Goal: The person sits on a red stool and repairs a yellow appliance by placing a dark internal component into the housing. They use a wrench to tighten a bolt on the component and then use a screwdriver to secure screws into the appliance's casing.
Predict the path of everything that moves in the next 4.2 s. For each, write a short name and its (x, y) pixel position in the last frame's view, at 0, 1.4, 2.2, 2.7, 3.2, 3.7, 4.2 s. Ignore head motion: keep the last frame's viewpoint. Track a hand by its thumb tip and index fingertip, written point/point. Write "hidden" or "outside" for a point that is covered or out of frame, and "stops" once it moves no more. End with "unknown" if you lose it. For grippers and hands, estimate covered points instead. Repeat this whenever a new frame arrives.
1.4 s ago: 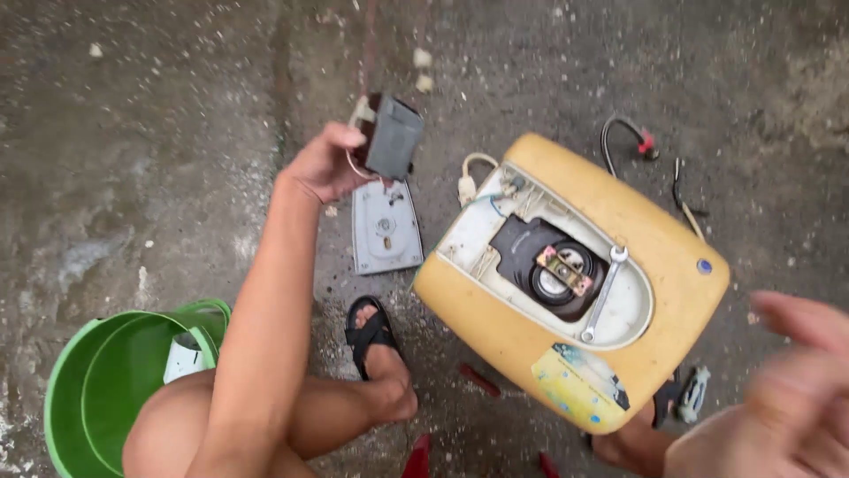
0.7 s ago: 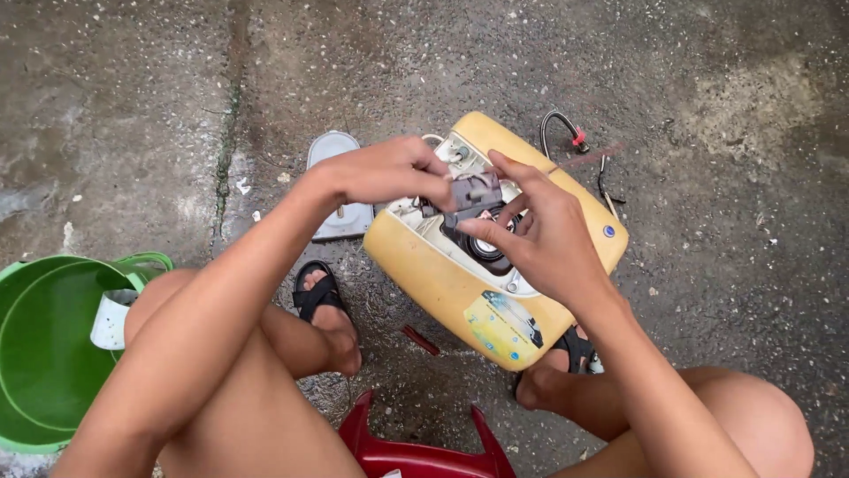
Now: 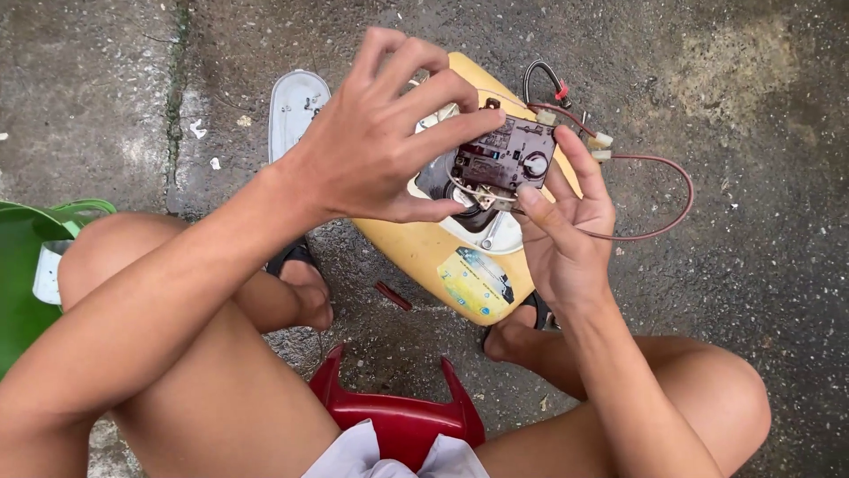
dark thermostat component with wires: (504, 155) (415, 165) (403, 120) (390, 121) (430, 136) (451, 154) (433, 159)
left hand: (473, 198)/(493, 120) (421, 161)/(409, 171) (402, 125)/(390, 138) (403, 125)/(383, 137) (426, 138)/(413, 137) (435, 141)/(411, 143) (429, 139)/(405, 129)
right hand: (525, 199)/(559, 131) (524, 219)/(514, 229) (478, 209)/(475, 224) (477, 210)/(475, 223) (504, 197)/(502, 211) (513, 197)/(511, 205) (517, 197)/(514, 205)

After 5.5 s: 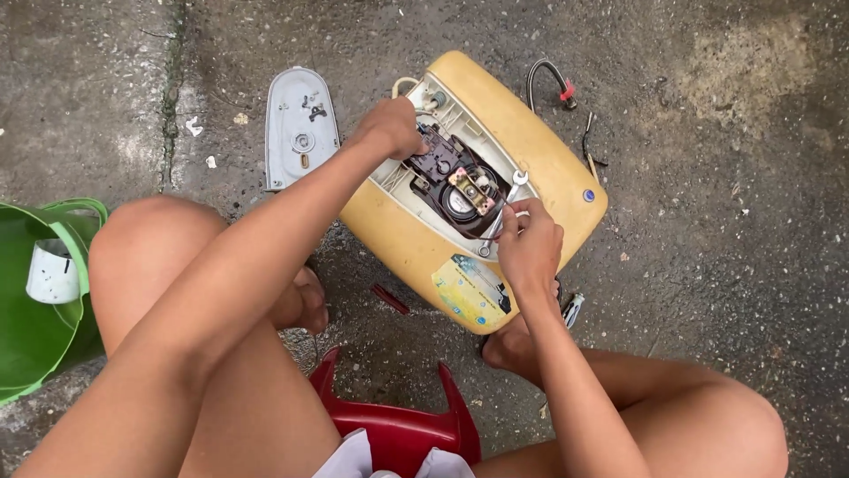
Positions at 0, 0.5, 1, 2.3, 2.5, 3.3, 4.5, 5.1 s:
silver combination wrench: (504, 210) (496, 208) (493, 211) (541, 189) (609, 202) (608, 247) (521, 231) (510, 215)
left hand: (427, 149)/(405, 140) (429, 151)/(406, 132) (420, 155)/(427, 140) (479, 174)/(473, 180) (483, 175)/(470, 180) (487, 180)/(481, 171) (432, 228)/(454, 165) (403, 277)/(431, 199)
right hand: (508, 211)/(504, 214) (502, 205)/(504, 210) (504, 208)/(503, 208) (558, 162)/(554, 178) (640, 181)/(629, 191) (642, 228)/(627, 240) (449, 212)/(492, 183) (454, 216)/(489, 188)

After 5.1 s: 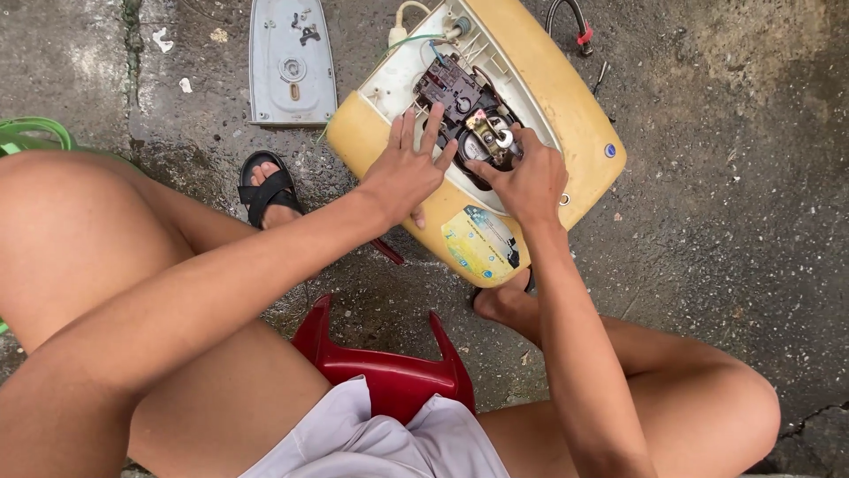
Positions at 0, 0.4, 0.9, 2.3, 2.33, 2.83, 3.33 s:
silver combination wrench: (533, 167) (534, 119) (516, 100) (504, 93) (504, 92) (526, 81) (522, 178)
right hand: (474, 165)/(513, 136) (499, 112)/(513, 104) (509, 108)/(525, 112) (505, 108)/(525, 97) (504, 107)/(524, 96) (517, 96)/(531, 101) (520, 186)/(533, 167)

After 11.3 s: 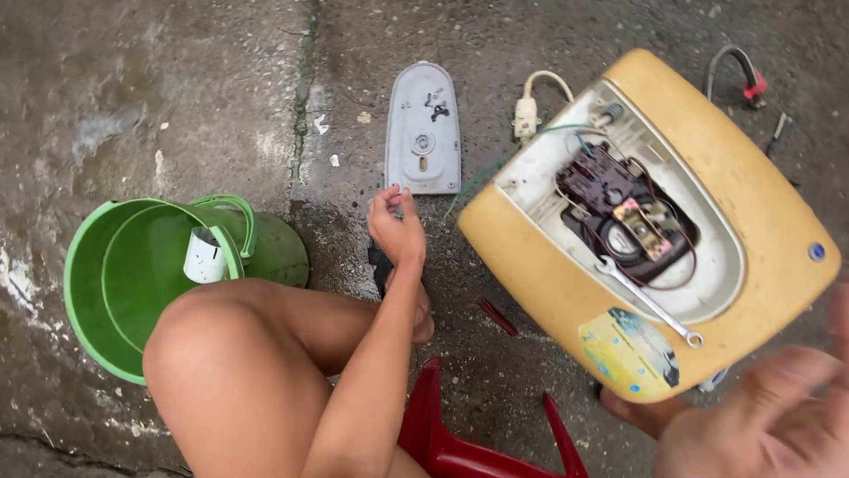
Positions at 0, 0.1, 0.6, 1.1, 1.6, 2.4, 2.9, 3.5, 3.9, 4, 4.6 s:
small grey metal hand tool: (714, 380) (714, 380) (714, 380) (714, 380) (714, 380) (714, 380) (714, 380) (714, 380) (754, 358) (764, 327) (771, 312)
left hand: (402, 191)/(396, 188) (395, 193)/(392, 189) (407, 158)/(403, 150) (410, 166)/(407, 158) (417, 156)/(415, 155) (458, 96)/(453, 94) (537, 121)/(526, 119) (614, 206)/(610, 197) (645, 216)/(627, 199) (647, 217)/(630, 199) (594, 204)/(594, 195)
right hand: (729, 409)/(769, 359) (667, 272)/(694, 244) (564, 251)/(568, 247) (588, 307)/(612, 307) (490, 337)/(508, 333) (494, 325)/(502, 322) (533, 365)/(534, 366) (723, 361)/(732, 379) (722, 354)/(736, 353) (725, 339)/(732, 325) (623, 267)/(618, 269)

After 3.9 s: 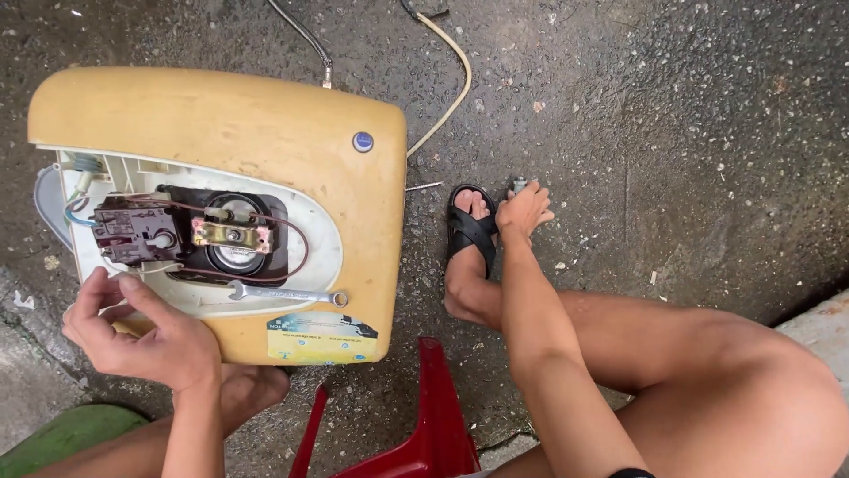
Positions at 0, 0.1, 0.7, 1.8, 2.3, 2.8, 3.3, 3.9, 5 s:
screwdriver with long metal shaft: (422, 187) (422, 187) hidden hidden (423, 217) outside outside outside outside
small grey metal hand tool: (519, 190) (493, 168) (451, 174) (451, 174) hidden hidden hidden hidden hidden
left hand: (118, 278)/(101, 268) (117, 279)/(98, 270) (121, 274)/(100, 273) (83, 291)/(34, 292) outside outside outside outside (208, 430)/(203, 447)
right hand: (512, 196)/(522, 186) (496, 188)/(494, 172) (387, 191)/(386, 196) (456, 188)/(466, 168) (509, 202)/(552, 209) (113, 438)/(135, 409) (228, 360)/(80, 350) (242, 350)/(117, 340) (283, 342)/(194, 336)

